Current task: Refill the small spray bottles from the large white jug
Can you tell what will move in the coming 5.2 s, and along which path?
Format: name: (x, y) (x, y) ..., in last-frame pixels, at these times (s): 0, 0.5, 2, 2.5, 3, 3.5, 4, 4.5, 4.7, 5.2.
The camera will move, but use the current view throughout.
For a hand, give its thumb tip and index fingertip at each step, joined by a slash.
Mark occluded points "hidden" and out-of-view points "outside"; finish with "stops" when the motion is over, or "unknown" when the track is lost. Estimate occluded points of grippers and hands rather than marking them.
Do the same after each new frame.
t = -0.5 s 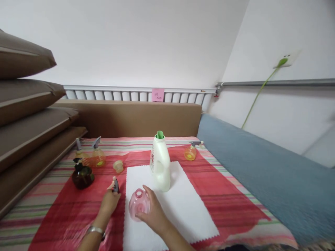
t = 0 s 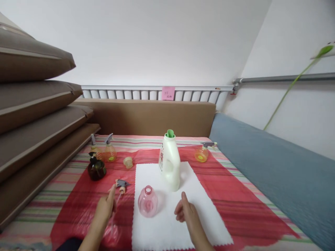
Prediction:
large white jug with green spout: (170, 161) (170, 161) (210, 217) (207, 208) (208, 207) (207, 204) stops
left hand: (116, 186)/(116, 203) (125, 182)/(127, 196) (155, 203)/(149, 187) (154, 204)/(150, 187) (156, 204)/(150, 187) stops
right hand: (183, 191)/(177, 211) (184, 175)/(182, 194) (208, 210)/(209, 203) (199, 201)/(200, 193) (197, 197)/(200, 190) (195, 194)/(196, 186) (193, 192)/(196, 184) (193, 192)/(195, 182) (193, 192)/(195, 182) (192, 192)/(193, 179)

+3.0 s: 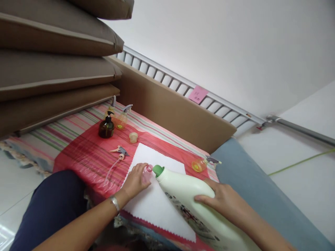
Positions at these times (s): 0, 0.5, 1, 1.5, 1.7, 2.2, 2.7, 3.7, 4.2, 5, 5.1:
right hand: (196, 194)/(198, 191) (195, 191)/(197, 186) (196, 189)/(198, 184) (195, 188)/(198, 182) (195, 188)/(198, 182) (195, 188)/(197, 179) stops

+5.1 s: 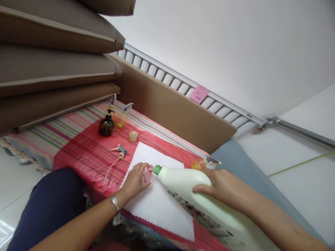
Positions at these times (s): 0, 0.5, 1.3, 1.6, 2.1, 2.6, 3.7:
large white jug with green spout: (198, 200) (199, 200) (198, 200) (199, 200) (198, 201) (199, 200) (201, 163)
right hand: (194, 186)/(200, 180) (195, 186)/(199, 180) (195, 186)/(199, 179) (195, 186)/(200, 180) (195, 186)/(199, 179) (194, 186)/(199, 180) (208, 164)/(206, 167)

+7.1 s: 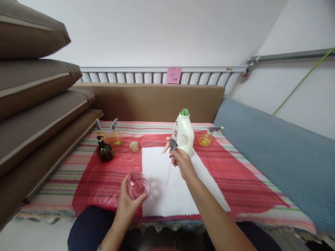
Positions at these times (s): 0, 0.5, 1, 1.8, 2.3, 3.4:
pink translucent bottle: (138, 186) (160, 185) (161, 185) (160, 187) stops
grey and pink trigger spray head: (172, 145) (196, 151) (167, 165) (162, 171) stops
left hand: (143, 191)/(129, 175) (164, 190)/(155, 174) stops
right hand: (170, 150)/(169, 151) (192, 157)/(190, 152) (166, 171)/(167, 167) (161, 178)/(162, 173) stops

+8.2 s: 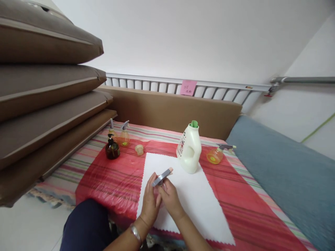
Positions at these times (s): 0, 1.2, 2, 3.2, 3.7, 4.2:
pink translucent bottle: (158, 194) (159, 194) (158, 193) (155, 185) (159, 191) (158, 192)
grey and pink trigger spray head: (162, 177) (162, 177) (161, 176) (134, 154) (137, 153) (131, 157)
left hand: (161, 191)/(154, 175) (161, 191)/(154, 174) (160, 189)/(157, 176) (143, 161)/(147, 163) (146, 162)/(151, 165) (143, 162)/(146, 164)
right hand: (158, 184)/(156, 180) (159, 184)/(159, 178) (162, 188)/(163, 178) (159, 196)/(164, 175) (175, 196)/(163, 180) (172, 202)/(164, 179)

